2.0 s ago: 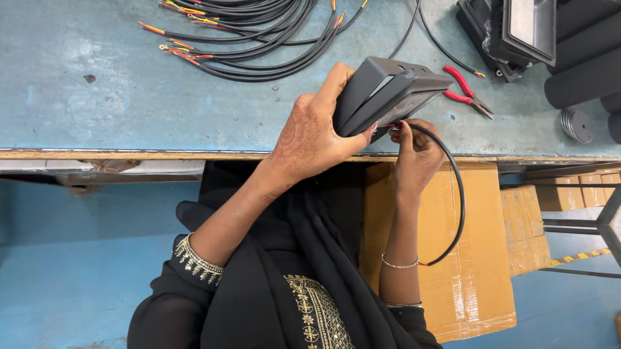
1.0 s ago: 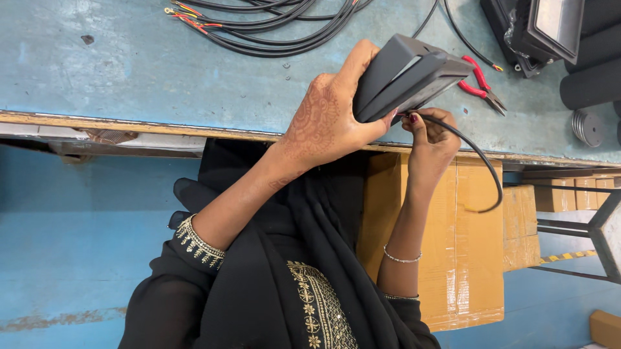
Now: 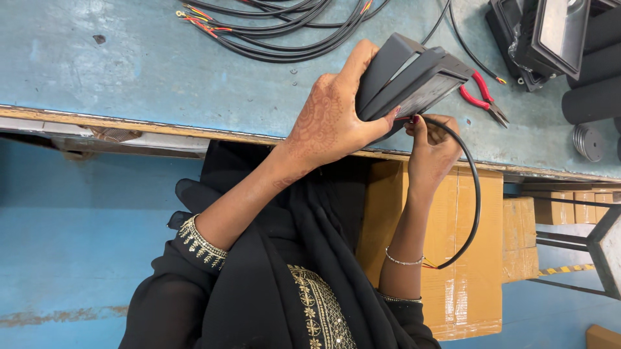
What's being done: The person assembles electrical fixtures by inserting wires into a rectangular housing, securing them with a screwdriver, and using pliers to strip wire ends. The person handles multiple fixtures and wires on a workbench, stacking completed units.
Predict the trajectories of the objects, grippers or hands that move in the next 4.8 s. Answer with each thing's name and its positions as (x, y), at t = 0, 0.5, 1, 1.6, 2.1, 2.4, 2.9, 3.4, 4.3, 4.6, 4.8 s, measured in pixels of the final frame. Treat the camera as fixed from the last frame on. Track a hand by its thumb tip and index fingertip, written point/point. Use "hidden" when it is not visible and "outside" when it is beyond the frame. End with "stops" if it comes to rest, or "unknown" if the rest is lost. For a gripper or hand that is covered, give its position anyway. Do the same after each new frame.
black rectangular floodlight housing: (409, 84) (408, 80) (407, 77) (407, 79) (408, 79) (406, 78) (405, 73) (399, 72) (344, 84) (323, 85) (314, 87)
black cable with coloured wire ends: (475, 176) (472, 164) (468, 169) (465, 125) (528, 113) (529, 142) (511, 145) (509, 151) (446, 48) (418, 56) (418, 56)
left hand: (395, 111)/(381, 63) (399, 106)/(379, 55) (397, 102)/(380, 54) (397, 101)/(378, 50) (396, 95)/(373, 46) (397, 93)/(372, 42) (396, 93)/(376, 39) (389, 83)/(361, 31) (321, 65)/(298, 35) (292, 62)/(273, 40) (274, 63)/(253, 51)
right hand: (419, 116)/(422, 120) (404, 117)/(406, 115) (397, 115)/(401, 121) (407, 115)/(406, 112) (444, 96)/(439, 103) (437, 94)/(435, 103) (431, 97)/(428, 103) (411, 99)/(409, 103) (391, 81)/(395, 89) (396, 130)/(394, 140) (372, 155)/(355, 161)

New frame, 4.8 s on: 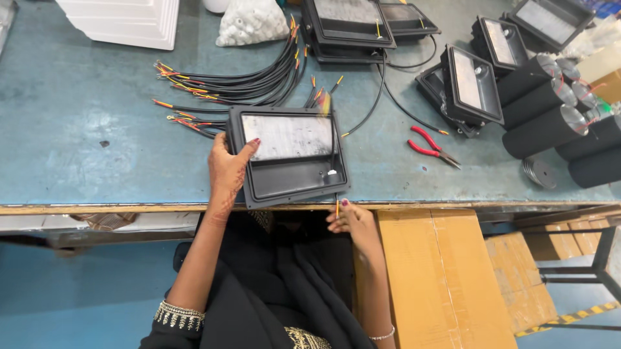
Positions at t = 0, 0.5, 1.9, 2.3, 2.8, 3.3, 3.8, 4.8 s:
black rectangular floodlight housing: (289, 155) (288, 156) (291, 153) (288, 150) (285, 155) (289, 155) (293, 157) (297, 182)
black cable with coloured wire ends: (333, 131) (329, 124) (363, 230) (363, 244) (363, 234) hidden hidden hidden
left hand: (256, 143)/(241, 137) (299, 161)/(270, 121) (316, 165)/(304, 109) (316, 161)/(309, 111) (325, 166)/(328, 162) (327, 166)/(326, 162) (329, 165)/(331, 162) (338, 178)/(341, 169)
right hand: (346, 201)/(334, 209) (342, 197)/(328, 203) (374, 304)/(384, 324) (382, 326)/(385, 344) (351, 268)/(355, 258) (334, 196)/(339, 192) (333, 189)/(339, 189) (351, 200)/(355, 202)

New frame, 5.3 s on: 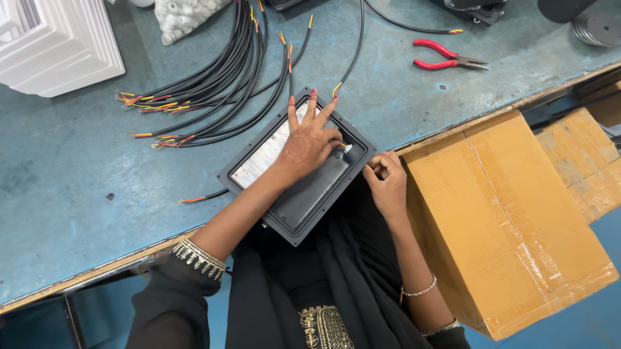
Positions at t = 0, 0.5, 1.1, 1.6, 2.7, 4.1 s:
left hand: (339, 148)/(335, 144) (337, 144)/(331, 140) (332, 142)/(331, 134) (335, 142)/(331, 131) (342, 152)/(335, 134) (291, 154)/(293, 142)
right hand: (363, 167)/(368, 167) (358, 164)/(363, 157) (358, 165)/(362, 156) (358, 163)/(361, 162) (358, 162)/(362, 156) (378, 107)/(364, 94)

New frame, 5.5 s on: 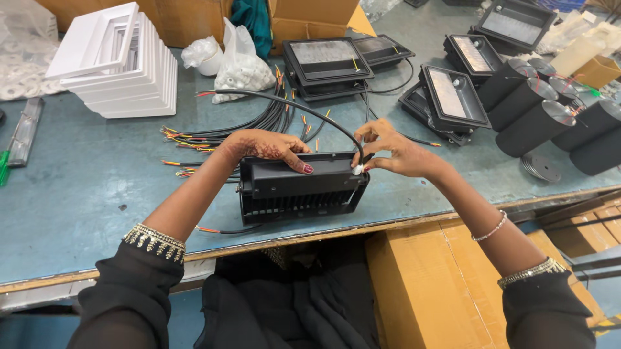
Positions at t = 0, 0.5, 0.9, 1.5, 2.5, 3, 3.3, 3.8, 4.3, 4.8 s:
white cable gland nut: (358, 169) (354, 165) (354, 159) (353, 157) (354, 159) stops
left hand: (310, 173)/(309, 172) (309, 170)/(309, 171) (311, 169)/(308, 170) (313, 170)/(313, 169) (312, 173)/(312, 169) (308, 174)/(311, 167) (311, 174)/(312, 171) (312, 175)/(311, 176) (311, 177)/(311, 173) (309, 186)/(304, 175)
right hand: (365, 176)/(356, 166) (362, 167)/(355, 158) (359, 162)/(364, 142) (355, 157)/(381, 137) (355, 161)/(377, 144) (362, 164)/(378, 146) (357, 165)/(372, 141) (356, 163)/(381, 143) (354, 160)/(375, 145) (353, 166)/(363, 143)

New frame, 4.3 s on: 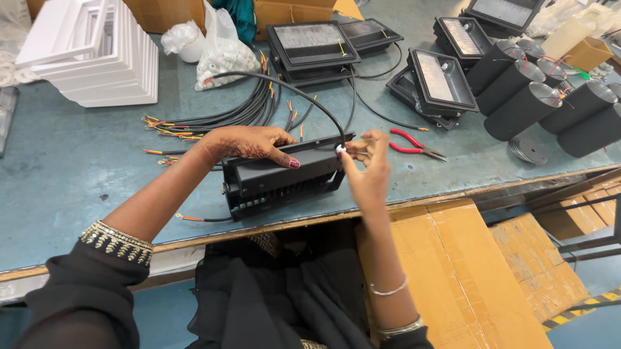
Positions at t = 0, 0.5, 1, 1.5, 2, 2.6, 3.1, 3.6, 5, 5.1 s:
black rectangular floodlight housing: (285, 175) (285, 178) (284, 176) (284, 174) (283, 174) (282, 175) (286, 175) (314, 96) (325, 41) (325, 41)
left hand: (297, 169)/(299, 165) (295, 178)/(291, 166) (297, 176)/(292, 164) (295, 174)/(291, 160) (297, 175)/(293, 163) (298, 175)/(293, 161) (298, 174)/(290, 155) (319, 115)/(307, 94) (427, 14)/(418, 21) (435, 49)/(417, 55)
right hand: (342, 152)/(363, 135) (342, 157)/(352, 134) (339, 151)/(363, 139) (343, 155)/(352, 127) (340, 150)/(351, 136) (337, 149)/(350, 140) (358, 151)/(360, 149) (379, 161)/(383, 163) (384, 163)/(387, 165) (385, 163)/(387, 165)

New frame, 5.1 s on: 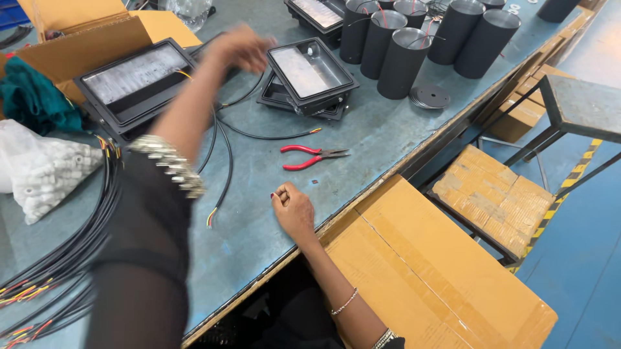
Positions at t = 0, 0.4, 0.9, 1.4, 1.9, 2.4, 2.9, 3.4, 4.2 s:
black rectangular floodlight housing: (311, 72) (314, 72) (324, 66) (226, 132) outside outside outside outside outside
left hand: (274, 41)/(263, 53) (301, 81)/(296, 85) (301, 46)/(293, 51) (160, 145)/(171, 150) outside outside outside outside (77, 257)/(91, 265)
right hand: (273, 196)/(278, 195) (276, 195)/(281, 195) (279, 192)/(284, 192) (272, 188)/(275, 193) (269, 195)/(273, 206) (273, 195)/(277, 206) (275, 198)/(278, 208) (274, 200)/(281, 206) outside

